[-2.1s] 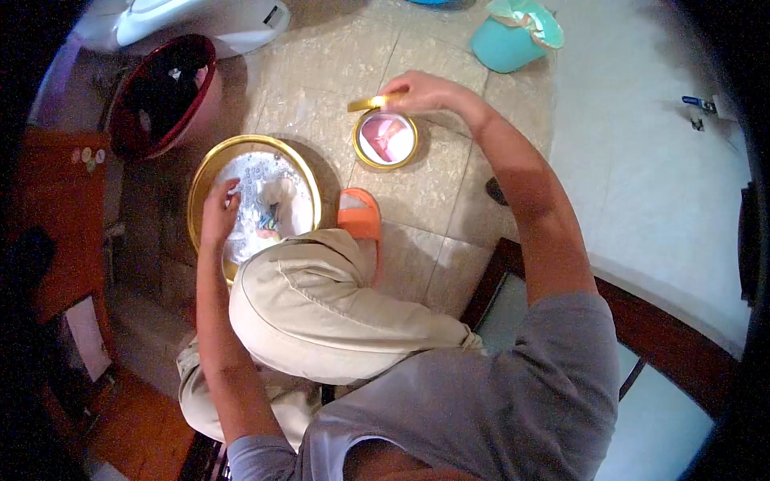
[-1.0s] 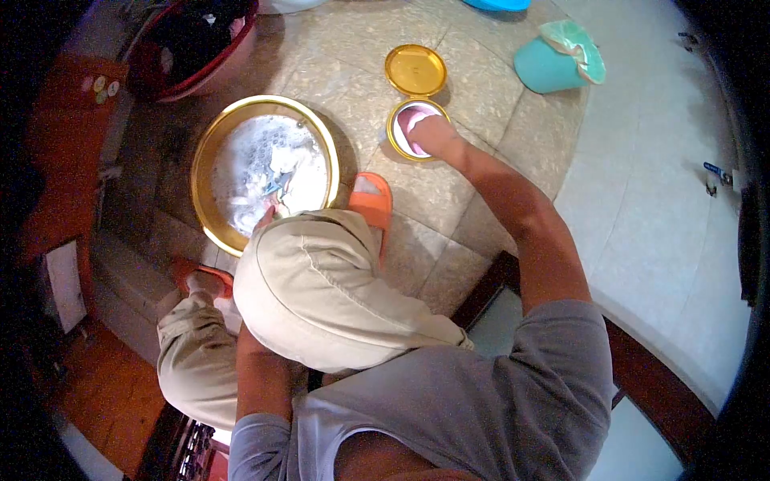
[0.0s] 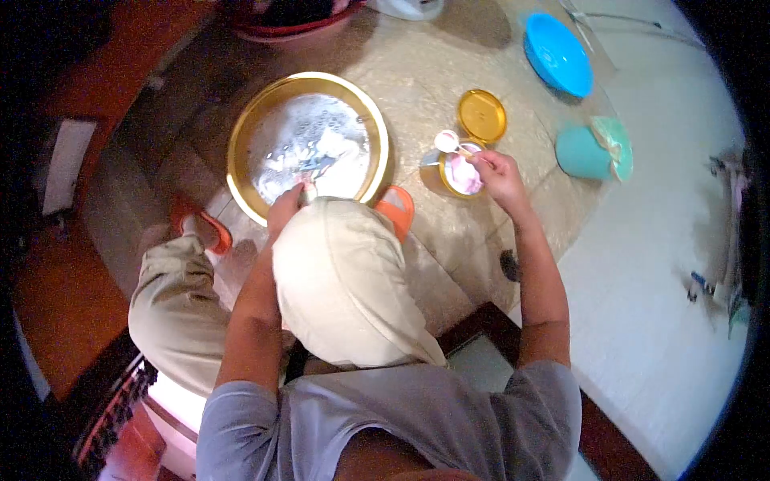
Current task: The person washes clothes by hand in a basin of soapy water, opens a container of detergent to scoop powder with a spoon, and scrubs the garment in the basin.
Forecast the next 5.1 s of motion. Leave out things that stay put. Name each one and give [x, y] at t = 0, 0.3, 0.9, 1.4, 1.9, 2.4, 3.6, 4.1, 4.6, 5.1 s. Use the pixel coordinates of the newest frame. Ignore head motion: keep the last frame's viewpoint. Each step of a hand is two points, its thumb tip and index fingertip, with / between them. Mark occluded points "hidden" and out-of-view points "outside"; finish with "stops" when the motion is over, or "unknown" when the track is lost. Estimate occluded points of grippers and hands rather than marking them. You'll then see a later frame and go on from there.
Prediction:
round yellow canister lid: [481, 115] [481, 115] [481, 115] [481, 115] [481, 115] [481, 115] [481, 115] [491, 124] [462, 166] [462, 166]
small plastic detergent spoon: [454, 146] [325, 125] [451, 129] [458, 156] [463, 178] [401, 146] [463, 171] hidden hidden hidden
left hand: [306, 204]/[300, 185] [302, 204]/[299, 187] [304, 202]/[299, 189] [307, 202]/[301, 187] [305, 202]/[300, 187] [301, 203]/[298, 190] [304, 200]/[300, 187] [301, 202]/[300, 190] [300, 165]/[283, 147] [290, 146]/[286, 140]
right hand: [471, 159]/[468, 161] [357, 146]/[347, 135] [466, 146]/[465, 143] [462, 178]/[463, 178] [471, 176]/[472, 178] [423, 156]/[419, 152] [479, 163]/[489, 162] [521, 124]/[514, 122] [460, 189]/[464, 168] [316, 145]/[318, 131]

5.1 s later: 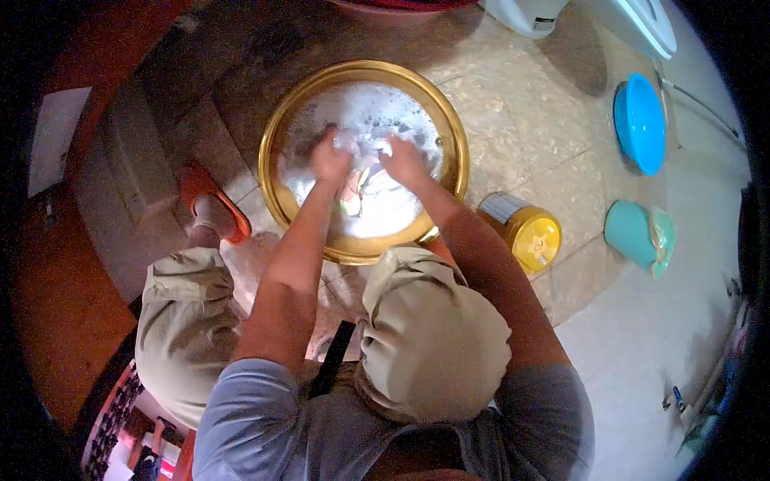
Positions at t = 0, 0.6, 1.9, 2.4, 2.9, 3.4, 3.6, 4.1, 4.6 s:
left hand: [345, 144]/[341, 133] [338, 150]/[341, 142] [343, 141]/[334, 137] [342, 144]/[348, 140] [342, 155]/[332, 147] [339, 149]/[343, 144] [337, 147]/[336, 137] [342, 129]/[349, 129] [333, 146]/[334, 140]
right hand: [380, 156]/[385, 137] [376, 149]/[379, 131] [368, 160]/[373, 133] [355, 171]/[356, 152] [377, 159]/[377, 144] [346, 176]/[346, 158] [373, 151]/[377, 130] [361, 163]/[362, 145] [376, 154]/[377, 129]

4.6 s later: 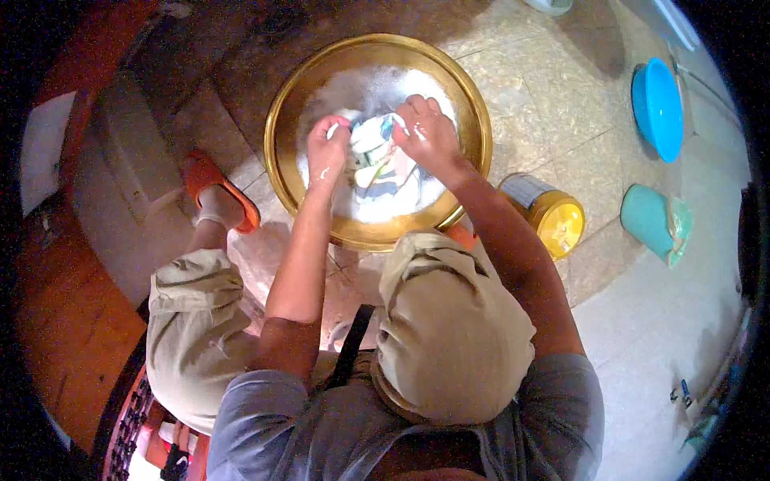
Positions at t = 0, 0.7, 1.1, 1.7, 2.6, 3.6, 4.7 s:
wet white garment with colorful print: [374, 147] [353, 148] [362, 147] [350, 176] [357, 145] [347, 143] [374, 137]
left hand: [343, 128]/[344, 120] [340, 122]/[360, 116] [335, 130]/[333, 117] [349, 127]/[362, 119] [354, 127]/[366, 125] [347, 214]/[351, 151] [355, 110]/[361, 104]
right hand: [392, 134]/[392, 108] [343, 181]/[335, 158] [389, 146]/[383, 123] [353, 174]/[343, 160] [353, 192]/[341, 172] [389, 183]/[390, 122] [396, 139]/[382, 121]

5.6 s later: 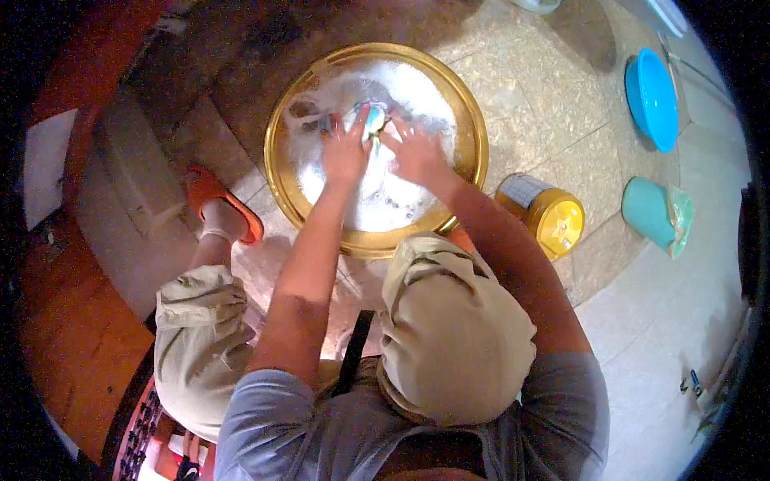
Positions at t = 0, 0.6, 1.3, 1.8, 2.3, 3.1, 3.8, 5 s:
wet white garment with colorful print: [373, 135] [366, 167] [360, 160] [370, 149] [369, 148] [362, 153] [361, 159] [368, 139]
left hand: [370, 139]/[352, 110] [347, 141]/[351, 137] [333, 125]/[353, 122] [344, 145]/[347, 130] [335, 135]/[342, 136] [345, 143]/[331, 131] [347, 135]/[350, 129] [345, 128]/[341, 115]
right hand: [396, 162]/[379, 131] [370, 163]/[368, 140] [374, 156]/[368, 153] [397, 143]/[398, 124] [390, 128]/[387, 117] [390, 161]/[384, 132] [371, 141]/[371, 134] [386, 143]/[396, 123]

